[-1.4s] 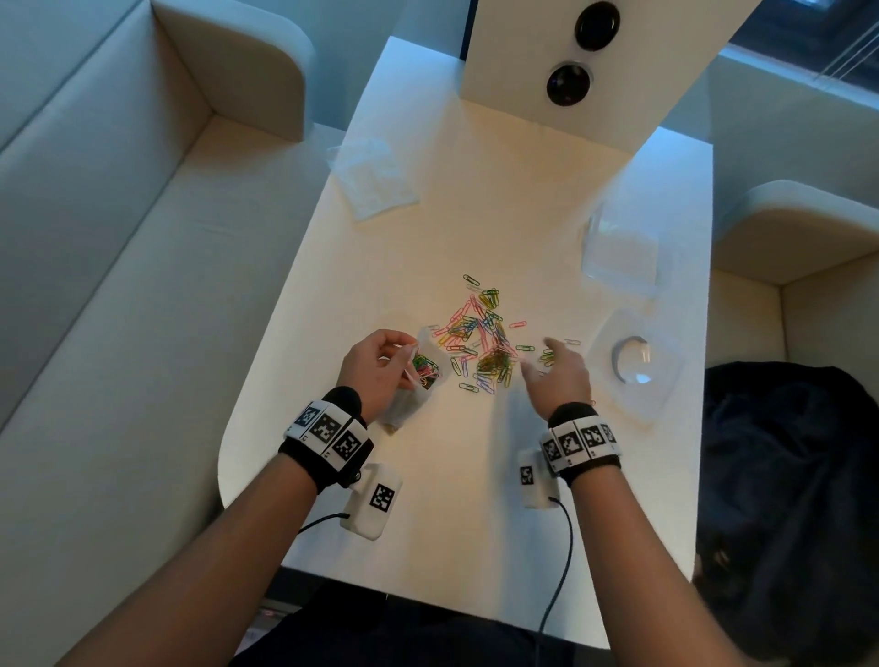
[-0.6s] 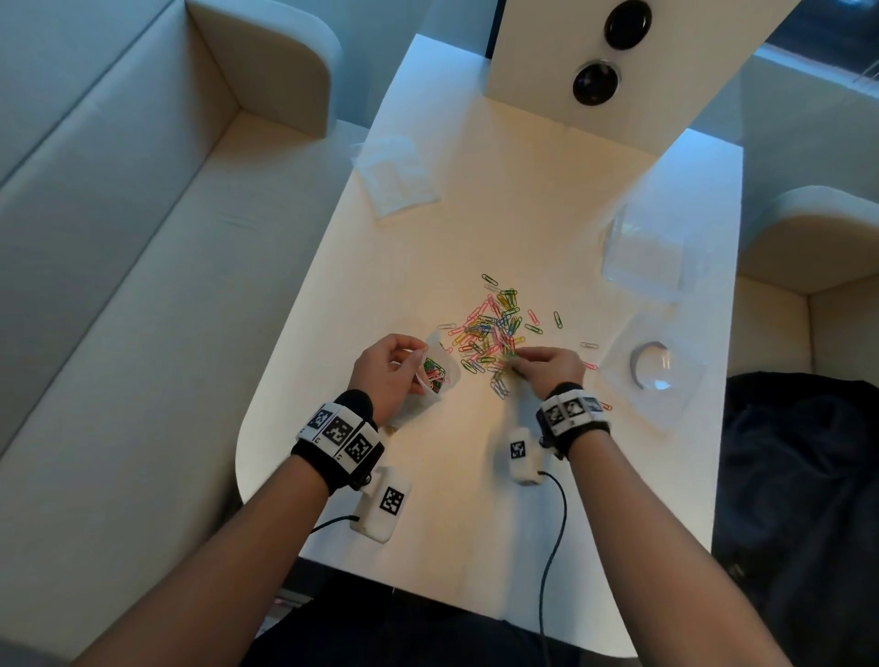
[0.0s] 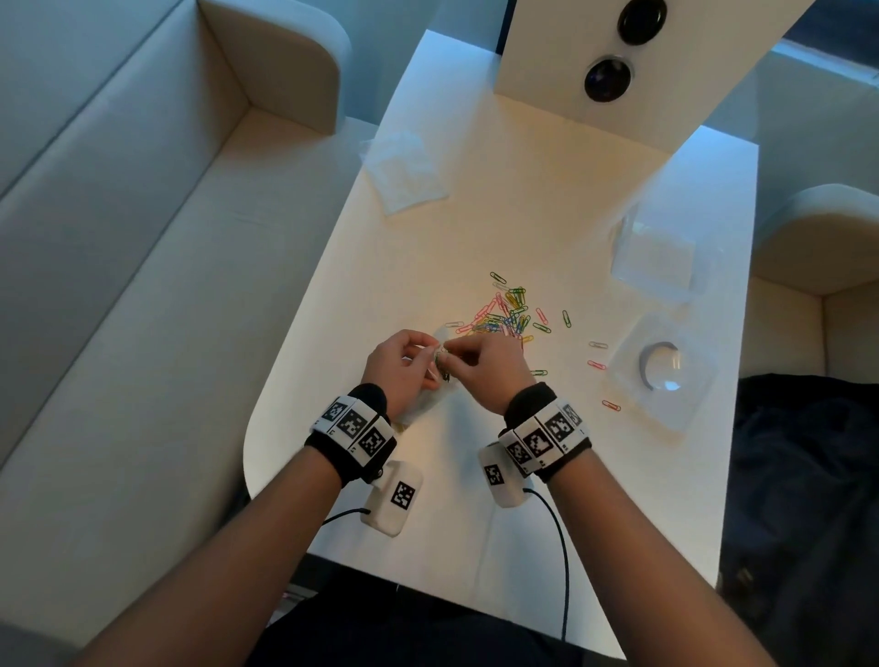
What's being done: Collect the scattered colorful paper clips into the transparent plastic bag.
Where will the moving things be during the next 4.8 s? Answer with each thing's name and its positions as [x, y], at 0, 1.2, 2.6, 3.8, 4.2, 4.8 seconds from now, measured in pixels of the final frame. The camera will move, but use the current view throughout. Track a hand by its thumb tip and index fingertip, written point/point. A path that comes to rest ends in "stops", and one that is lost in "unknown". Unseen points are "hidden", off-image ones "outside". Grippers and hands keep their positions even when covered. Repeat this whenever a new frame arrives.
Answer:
small transparent zip bag: [431, 378] [438, 378] [447, 389] [468, 389] [455, 390] [421, 392]
colorful paper clips: [503, 318] [480, 349] [505, 356] [480, 363] [471, 361] [471, 363]
left hand: [431, 348]/[437, 347] [425, 359]/[431, 357] [437, 359]/[444, 359] [453, 368]/[461, 368] [451, 365]/[456, 365] [411, 359]/[419, 357]
right hand: [440, 353]/[438, 355] [499, 335]/[491, 335] [545, 314]/[541, 299] [490, 363]/[487, 355] [473, 370]/[462, 362] [482, 348]/[499, 313]

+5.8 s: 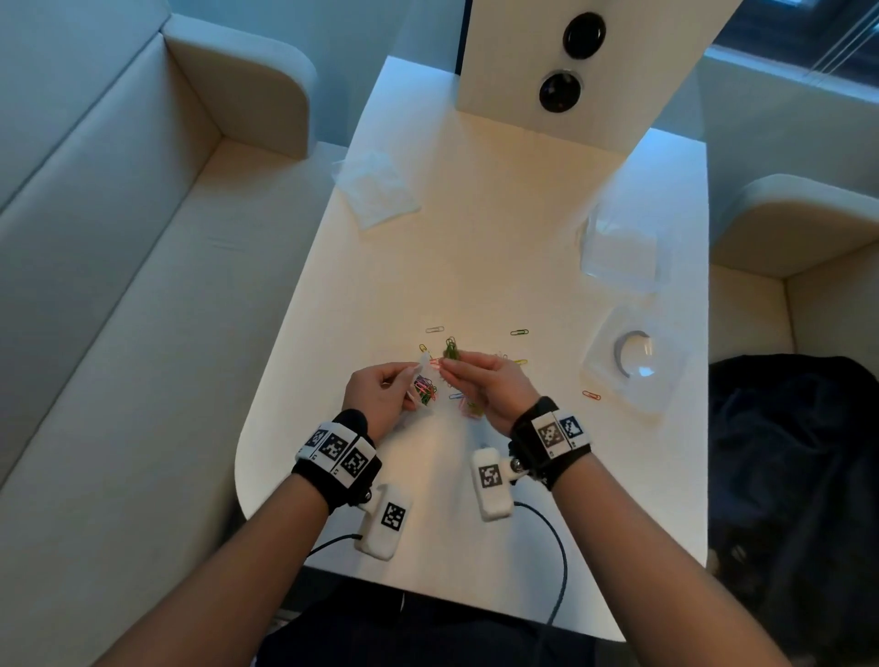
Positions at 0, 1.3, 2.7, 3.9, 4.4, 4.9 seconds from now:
small transparent zip bag: [423, 388] [415, 397] [453, 388] [426, 405] [445, 401] [449, 396]
colorful paper clips: [450, 358] [490, 370] [525, 369] [477, 397] [493, 411] [493, 411]
left hand: [415, 366]/[423, 366] [403, 375]/[411, 373] [451, 366]/[460, 365] [410, 385]/[420, 382] [435, 391]/[440, 376] [434, 385]/[442, 371]
right hand: [451, 366]/[444, 356] [486, 406]/[466, 388] [459, 381]/[453, 392] [487, 408]/[480, 402] [494, 372]/[492, 362] [511, 363]/[502, 354]

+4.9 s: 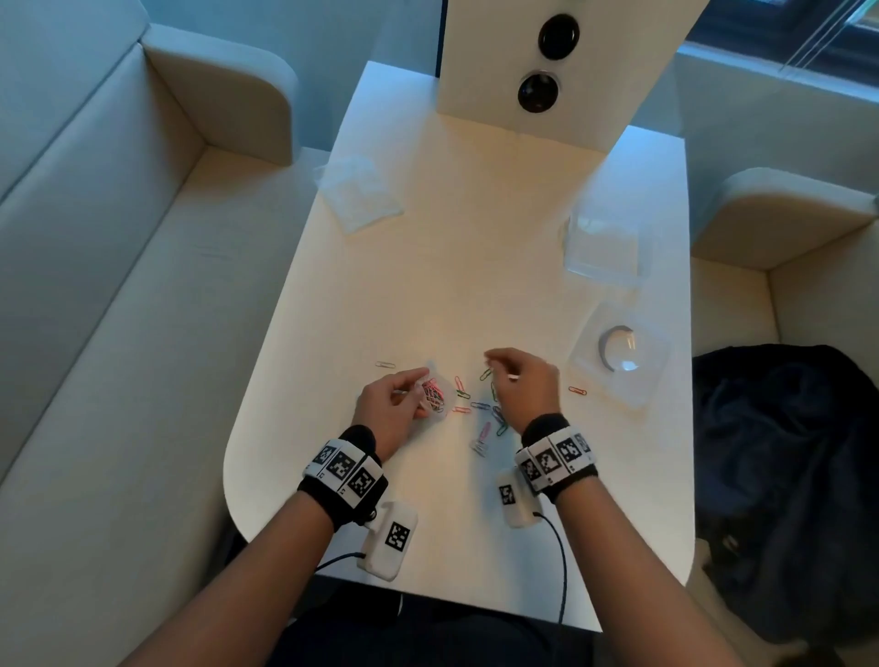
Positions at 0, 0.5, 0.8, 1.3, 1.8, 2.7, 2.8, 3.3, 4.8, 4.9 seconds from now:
small transparent zip bag: [434, 396] [425, 396] [425, 401] [421, 410] [422, 408] [372, 418] [372, 416] [391, 413] [430, 400] [429, 402]
colorful paper clips: [479, 407] [462, 398] [489, 414] [468, 415] [480, 414] [481, 409] [482, 409] [482, 406] [464, 448] [464, 448]
left hand: [419, 386]/[427, 371] [410, 387]/[416, 370] [411, 390]/[418, 375] [405, 401]/[413, 387] [406, 400]/[416, 384] [356, 407]/[365, 388] [356, 407]/[365, 389] [377, 401]/[385, 387] [426, 394]/[434, 385] [425, 396]/[435, 385]
right hand: [495, 361]/[485, 353] [464, 394]/[473, 368] [468, 450]/[466, 408] [484, 430]/[473, 420] [483, 371]/[482, 362] [396, 383]/[384, 354] [405, 403]/[395, 365] [461, 468]/[452, 403] [436, 397]/[434, 388] [432, 402]/[430, 397]

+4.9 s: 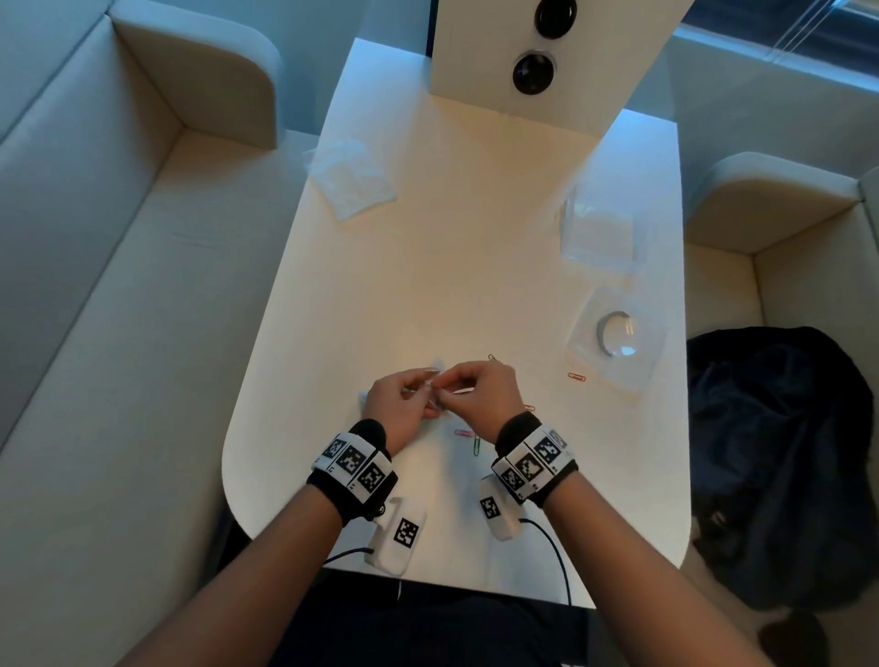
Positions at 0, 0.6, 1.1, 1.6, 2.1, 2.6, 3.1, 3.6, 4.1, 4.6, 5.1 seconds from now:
small transparent zip bag: [433, 392] [435, 396] [423, 401] [428, 403] [435, 405] [436, 407] [412, 404] [410, 407] [418, 407] [427, 416] [444, 411]
colorful paper clips: [471, 437] [471, 437] [429, 396] [429, 396] [439, 398] [444, 400] [415, 399] [413, 402] [420, 402] [430, 411] [445, 412]
left hand: [429, 386]/[437, 374] [422, 383]/[433, 370] [403, 382]/[418, 373] [406, 379]/[419, 371] [421, 382]/[434, 375] [431, 379]/[442, 371] [387, 381]/[399, 371] [390, 384]/[399, 376] [398, 386]/[408, 377] [412, 393]/[422, 386] [436, 395]/[442, 389]
right hand: [437, 392]/[434, 387] [540, 381]/[552, 376] [474, 392]/[469, 361] [538, 453]/[511, 423] [513, 399]/[512, 404] [451, 386]/[446, 378] [442, 430]/[443, 385] [494, 466]/[501, 414] [537, 473]/[513, 445] [522, 437]/[510, 435] [524, 386]/[526, 382]

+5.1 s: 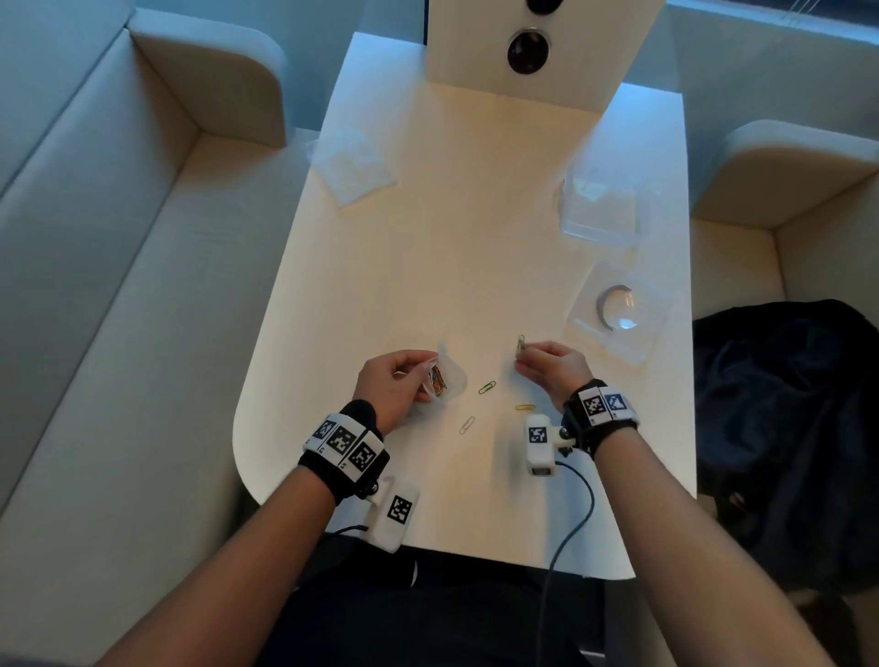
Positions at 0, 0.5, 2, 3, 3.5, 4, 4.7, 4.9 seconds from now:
small transparent zip bag: [437, 380] [430, 378] [420, 384] [432, 383] [432, 378] [428, 380] [400, 382] [401, 379]
colorful paper clips: [437, 380] [432, 378] [419, 384] [430, 383] [432, 378] [428, 382] [400, 393] [402, 389]
left hand: [428, 364]/[435, 358] [418, 362]/[431, 356] [406, 368]/[418, 362] [423, 368]/[432, 364] [427, 367]/[437, 361] [418, 367]/[430, 359] [425, 344]/[429, 339] [429, 345]/[425, 340]
right hand: [518, 357]/[520, 353] [457, 366]/[446, 357] [494, 422]/[486, 413] [517, 409]/[525, 415] [437, 382]/[442, 391] [430, 385]/[421, 378] [427, 355]/[427, 372] [430, 352]/[426, 369]

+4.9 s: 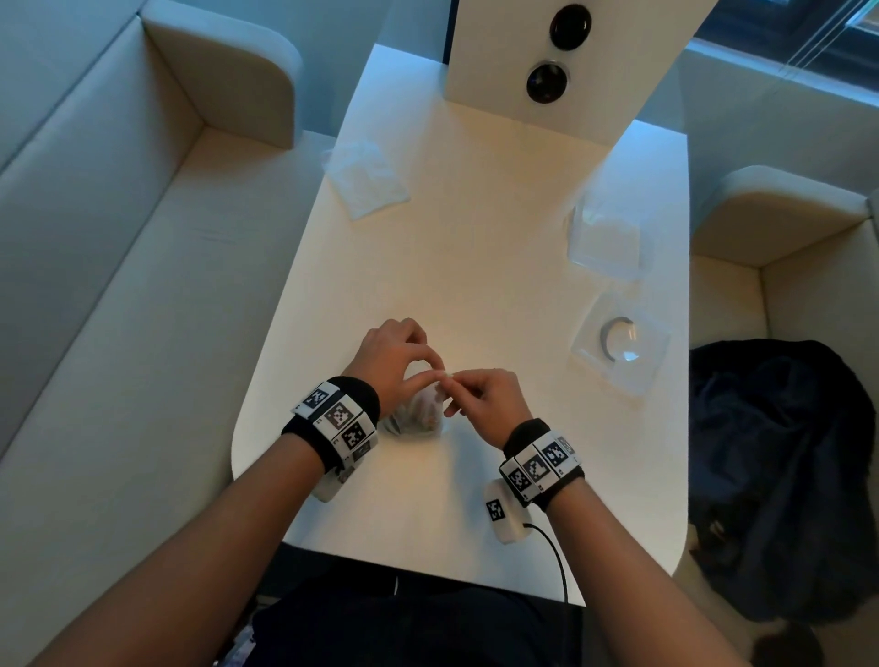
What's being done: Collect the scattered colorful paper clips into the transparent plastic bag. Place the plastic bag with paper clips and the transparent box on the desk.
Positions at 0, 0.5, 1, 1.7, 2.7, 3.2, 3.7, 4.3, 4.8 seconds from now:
small transparent zip bag: [416, 406] [401, 390] stops
colorful paper clips: [416, 415] [400, 399] stops
stack of empty clear bags: [365, 179] [365, 179] [365, 179] [420, 227] [518, 423] stops
transparent plastic box: [608, 239] [608, 239] [608, 239] [494, 288] [523, 415] [525, 413] [522, 422] stops
transparent lid with ring handle: [621, 341] [621, 341] [621, 341] [621, 341] [621, 341] [654, 370] [559, 372] [520, 407] [521, 417]
left hand: [444, 372]/[440, 366] [375, 327]/[374, 326] [378, 226]/[387, 219] [407, 244]/[411, 238] [501, 393]/[506, 387] [497, 394]/[498, 392] [490, 357]/[490, 353] [488, 404]/[468, 377] [479, 408]/[468, 380]
right hand: [444, 378]/[438, 394] [443, 362]/[434, 374] [608, 265]/[619, 245] [505, 316]/[500, 319] [552, 384]/[553, 386] [671, 384]/[683, 385] [602, 358]/[599, 326] [550, 404]/[575, 376] [566, 418]/[574, 402]

